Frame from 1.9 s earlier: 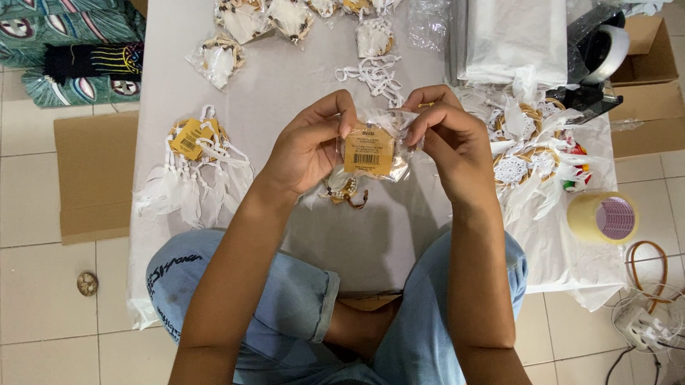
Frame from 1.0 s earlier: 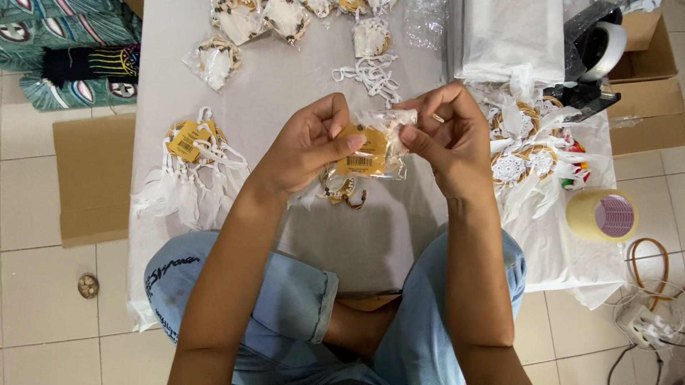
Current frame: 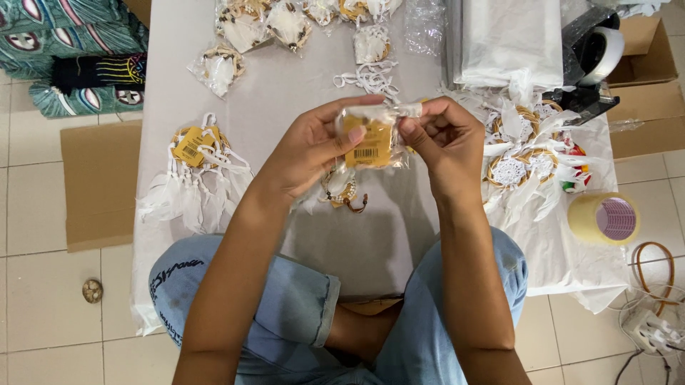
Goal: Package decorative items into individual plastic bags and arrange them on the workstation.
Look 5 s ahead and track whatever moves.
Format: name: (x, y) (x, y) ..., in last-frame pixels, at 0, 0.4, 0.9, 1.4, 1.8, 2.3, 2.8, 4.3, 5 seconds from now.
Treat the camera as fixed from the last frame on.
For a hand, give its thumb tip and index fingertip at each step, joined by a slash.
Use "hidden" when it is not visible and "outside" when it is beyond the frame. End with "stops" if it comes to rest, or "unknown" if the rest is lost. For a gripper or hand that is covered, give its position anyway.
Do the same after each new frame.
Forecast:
clear plastic bag with white feather dreamcatcher and yellow tag: (372, 135) (375, 127) (386, 135) (355, 105) (372, 119) (385, 110) (381, 102) (378, 129) (380, 128)
left hand: (369, 134)/(380, 98) (363, 129)/(365, 122) (357, 126)/(363, 115) (337, 114)/(343, 104) (349, 123)/(356, 109) (367, 132)/(358, 105) (354, 114)/(340, 96) (355, 111)/(350, 116) (356, 109)/(353, 115)
right hand: (399, 121)/(408, 118) (399, 114)/(403, 115) (410, 118)/(415, 115) (392, 142)/(363, 131) (411, 106)/(410, 85) (415, 106)/(433, 85) (407, 112)/(424, 100) (397, 114)/(390, 109) (390, 129)/(396, 110)

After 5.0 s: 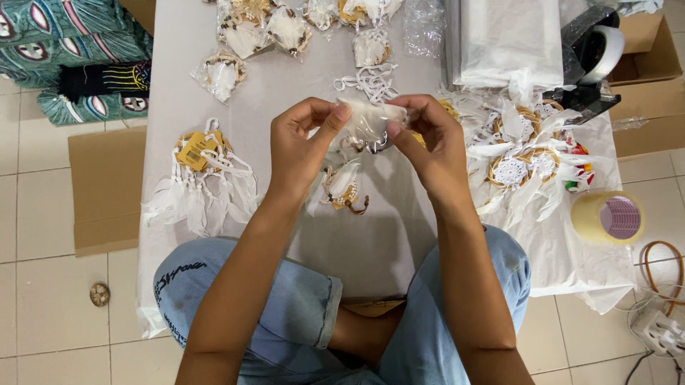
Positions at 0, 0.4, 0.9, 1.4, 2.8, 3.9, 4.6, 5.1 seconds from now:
clear plastic bag with white feather dreamcatcher and yellow tag: (370, 124) (374, 121) (362, 125) (373, 133) (250, 41) (331, 87) (363, 161) (350, 168)
left hand: (350, 108)/(347, 114) (319, 83)/(340, 84) (355, 114)/(349, 118) (243, 79)/(256, 57) (112, 103)/(121, 73) (341, 110)/(312, 66) (350, 124)/(364, 119) (357, 139)/(355, 128)
right hand: (385, 127)/(390, 108) (386, 125)/(393, 114) (376, 127)/(383, 115) (397, 126)/(408, 101) (358, 133)/(358, 113) (332, 165)/(322, 144) (392, 133)/(393, 120) (368, 133)/(382, 126)

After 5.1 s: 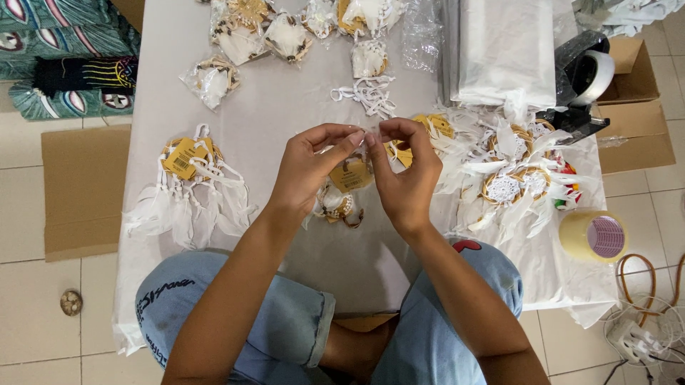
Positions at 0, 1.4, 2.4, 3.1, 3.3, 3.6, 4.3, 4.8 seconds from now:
left hand: (359, 138)/(357, 127) (337, 120)/(352, 124) (356, 147)/(369, 138) (350, 133)/(360, 127) (343, 129)/(355, 123) (356, 133)/(364, 121) (350, 132)/(357, 121) (358, 131)/(365, 122)
right hand: (371, 132)/(385, 126) (358, 160)/(339, 158) (358, 157)/(360, 152) (395, 127)/(389, 116) (410, 129)/(392, 120) (364, 143)/(359, 131) (384, 133)/(392, 122) (374, 134)/(385, 133)

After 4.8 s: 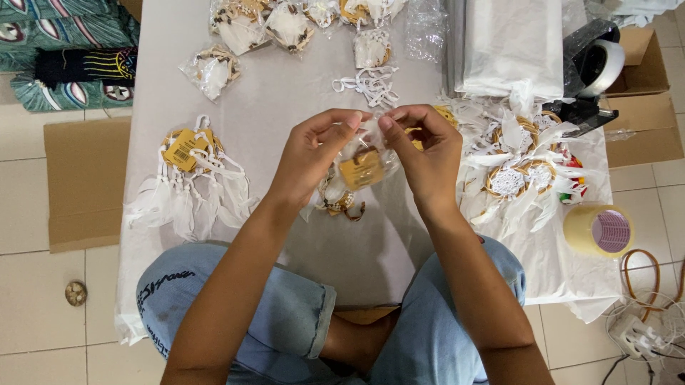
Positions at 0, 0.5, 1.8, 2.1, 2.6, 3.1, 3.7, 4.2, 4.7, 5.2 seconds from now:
clear plastic bag with white feather dreamcatcher and yellow tag: (363, 158) (363, 152) (346, 158) (344, 156) (353, 151) (349, 156) (348, 163) (349, 166) (361, 165) (362, 166)
left hand: (358, 117)/(366, 108) (349, 113)/(370, 114) (349, 115)/(368, 113) (333, 104)/(356, 108) (354, 123)/(358, 95) (353, 126)/(358, 104) (360, 130)/(359, 109) (367, 137)/(367, 115) (358, 135)/(371, 108) (346, 135)/(354, 124)
right hand: (374, 120)/(387, 120) (386, 115)/(390, 118) (353, 147)/(352, 154) (351, 168)/(348, 148) (358, 139)/(357, 123) (369, 130)/(365, 120) (370, 132)/(366, 126) (369, 134)/(377, 120) (382, 129)/(385, 120) (396, 131)/(391, 127)

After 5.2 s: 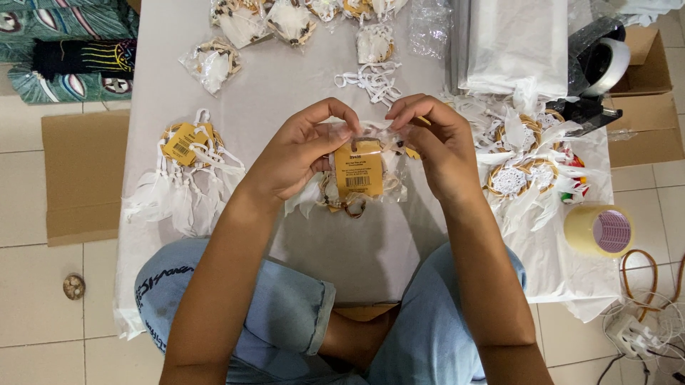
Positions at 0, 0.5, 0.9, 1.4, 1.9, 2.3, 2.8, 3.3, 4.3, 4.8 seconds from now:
clear plastic bag with white feather dreamcatcher and yellow tag: (366, 163) (368, 155) (364, 151) (362, 145) (362, 142) (365, 141) (368, 140) (304, 145) (311, 127) (321, 117)
small strip of clear tape: hidden hidden hidden hidden hidden hidden hidden hidden (580, 74) (580, 90)
left hand: (351, 131)/(359, 120) (356, 143)/(362, 110) (356, 137)/(352, 137) (333, 120)/(335, 127) (352, 132)/(339, 122) (368, 131)/(353, 119) (362, 133)/(358, 130) (288, 145)/(287, 147) (297, 127)/(294, 123) (312, 117)/(308, 109)
right hand: (401, 127)/(396, 123) (404, 130)/(398, 130) (402, 135)/(392, 132) (400, 133)/(394, 132) (422, 129)/(394, 129) (396, 128)/(420, 112) (438, 98)/(449, 90) (540, 72)/(549, 65) (589, 85)/(610, 82) (576, 100)/(596, 107)

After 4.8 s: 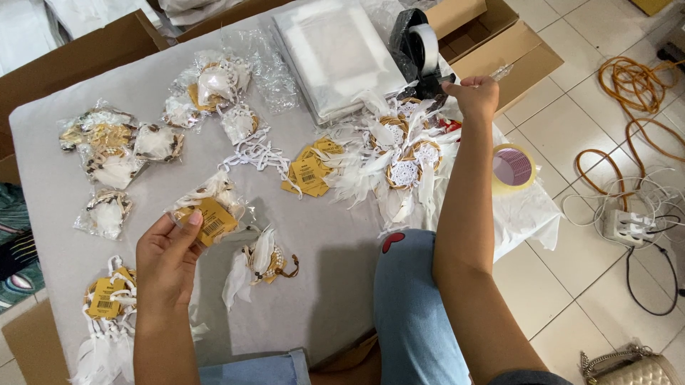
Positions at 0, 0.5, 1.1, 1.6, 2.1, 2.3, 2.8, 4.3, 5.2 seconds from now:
clear plastic bag with white feather dreamcatcher and yellow tag: (212, 212) (213, 200) (215, 194) (215, 192) (212, 192) (212, 191) (212, 192) (215, 190) (201, 208)
small strip of clear tape: (444, 77) (453, 79) (459, 80) (458, 82) (458, 84) (457, 83) (457, 85) (225, 171) (190, 199)
left hand: (200, 217)/(198, 210) (199, 205)/(198, 198) (203, 199)/(201, 192) (200, 198)/(199, 192) (199, 198)/(195, 199) (197, 197)/(198, 189) (198, 196)/(199, 191) (203, 189)/(212, 186) (198, 199)/(208, 189)
right hand: (445, 86)/(465, 85) (451, 90)/(472, 88) (458, 88)/(476, 87) (462, 87)/(479, 83) (462, 86)/(479, 82) (465, 85)/(479, 82) (473, 94)/(479, 82) (235, 166)/(234, 161) (222, 205)/(182, 188)

